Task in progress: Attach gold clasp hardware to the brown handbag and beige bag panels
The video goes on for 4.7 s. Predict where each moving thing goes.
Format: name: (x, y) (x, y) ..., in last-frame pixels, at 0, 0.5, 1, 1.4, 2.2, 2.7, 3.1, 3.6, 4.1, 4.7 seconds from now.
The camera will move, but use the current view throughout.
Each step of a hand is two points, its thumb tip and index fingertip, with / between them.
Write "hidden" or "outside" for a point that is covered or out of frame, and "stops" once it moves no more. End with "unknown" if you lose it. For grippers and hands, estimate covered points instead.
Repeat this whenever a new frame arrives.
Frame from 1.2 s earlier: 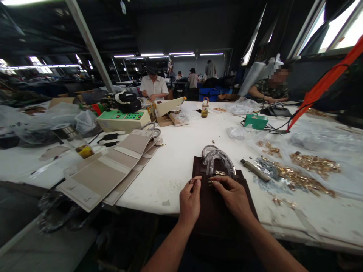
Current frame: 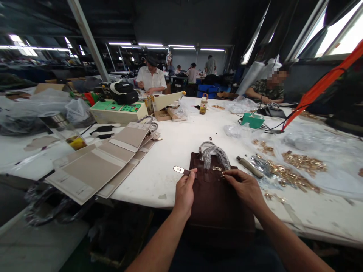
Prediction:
brown handbag panel with wrapped handle: (217, 195) (219, 195) (219, 196) (220, 195) (221, 193) (220, 194) (220, 197) (221, 197) (220, 195) (212, 183)
left hand: (194, 172)/(196, 170) (195, 172)/(197, 169) (203, 173)/(203, 174) (207, 173)/(207, 172) (208, 175)/(215, 177) (207, 175)/(214, 176) (206, 177)/(214, 178) (207, 177)/(213, 177) (206, 177)/(211, 178) (203, 177)/(209, 177)
right hand: (225, 175)/(224, 174) (224, 179)/(220, 179) (224, 183)/(219, 181) (225, 184)/(220, 183) (227, 182)/(222, 181) (226, 183)/(222, 182) (226, 183)/(222, 184) (225, 184)/(225, 188) (225, 185)/(223, 183) (221, 186)/(217, 183)

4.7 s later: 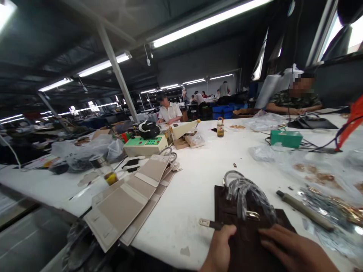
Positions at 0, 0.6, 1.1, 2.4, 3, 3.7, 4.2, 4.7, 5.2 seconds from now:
brown handbag panel with wrapped handle: (252, 238) (258, 253) (264, 249) hidden (255, 247) (252, 246) stops
small gold clasp: (267, 236) (265, 236) (275, 234) (275, 234) hidden hidden hidden hidden hidden
small gold clasp: hidden hidden hidden (263, 249) (244, 237) (241, 233) (238, 230) (240, 232) (236, 228)
left hand: (237, 228)/(245, 227) (237, 226)/(245, 226) (237, 220)/(239, 219) unknown
right hand: (268, 243)/(260, 237) (266, 238)/(264, 243) (321, 239)/(312, 231) (274, 255)/(271, 261) (252, 245)/(249, 246) (242, 238)/(247, 250) (238, 236)/(241, 245) (238, 237)/(244, 248) (237, 231)/(242, 243)

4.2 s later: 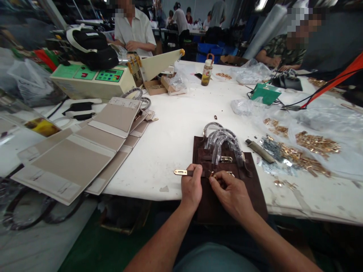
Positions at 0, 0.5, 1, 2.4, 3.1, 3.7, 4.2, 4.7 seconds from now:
brown handbag panel with wrapped handle: (221, 183) (222, 183) (221, 182) (234, 182) (242, 184) (233, 184) (233, 185) (236, 186)
small gold clasp: hidden hidden hidden (323, 172) (255, 170) (261, 171) (269, 172) (272, 176)
left hand: (199, 166)/(202, 174) (198, 166)/(201, 173) (201, 168)/(205, 173) (250, 167)/(255, 162) (282, 162)/(269, 156) (254, 168)/(240, 160) (252, 162)/(247, 160) (265, 169)/(253, 164)
right hand: (212, 179)/(213, 183) (213, 179)/(215, 185) (210, 174)/(213, 181) (321, 174)/(322, 177) (257, 174)/(252, 174) (266, 176)/(262, 175) (272, 176)/(268, 176) (276, 183)/(272, 181)

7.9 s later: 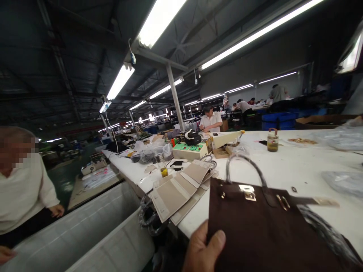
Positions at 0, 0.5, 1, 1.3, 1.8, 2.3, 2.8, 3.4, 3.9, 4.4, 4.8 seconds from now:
brown handbag panel with wrapped handle: (332, 253) (332, 253) (332, 253) outside outside outside (334, 271) (343, 262) (334, 259) (321, 255) (317, 252)
small gold clasp: hidden hidden hidden hidden hidden outside (333, 252) (340, 249) (343, 257) (335, 258) (332, 257)

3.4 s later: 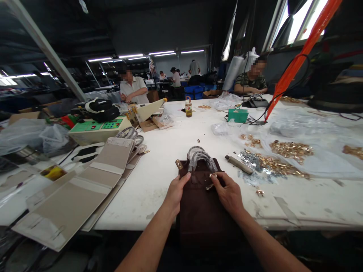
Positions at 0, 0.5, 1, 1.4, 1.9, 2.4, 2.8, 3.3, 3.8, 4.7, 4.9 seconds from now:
brown handbag panel with wrapped handle: (205, 200) (203, 199) (197, 200) (195, 199) (197, 201) (198, 201) (198, 203) (198, 205) (198, 206) (212, 206) (211, 208)
small gold clasp: (212, 175) (214, 179) (212, 182) (211, 182) (211, 182) (213, 183) (211, 182) stops
left hand: (191, 174)/(192, 172) (191, 178)/(201, 178) (191, 179)/(202, 179) (191, 179)/(201, 178) (192, 179)/(201, 181) stops
right hand: (213, 176)/(213, 176) (214, 177)/(214, 181) (212, 180)/(212, 183) (210, 180)/(211, 183) (212, 185)/(210, 185) (212, 186)/(211, 187) (211, 185)/(208, 185) (210, 187)/(208, 188) (210, 185)/(211, 187) (211, 186)/(206, 182) (212, 185)/(210, 186)

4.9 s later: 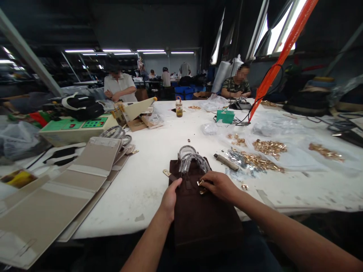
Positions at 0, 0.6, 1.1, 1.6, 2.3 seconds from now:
left hand: (184, 180)/(193, 179) (184, 179)/(189, 179) (182, 178)/(182, 176) stops
right hand: (202, 183)/(200, 184) (206, 182)/(203, 177) (249, 160)/(252, 156) (249, 169)/(247, 167) (247, 168)/(245, 165)

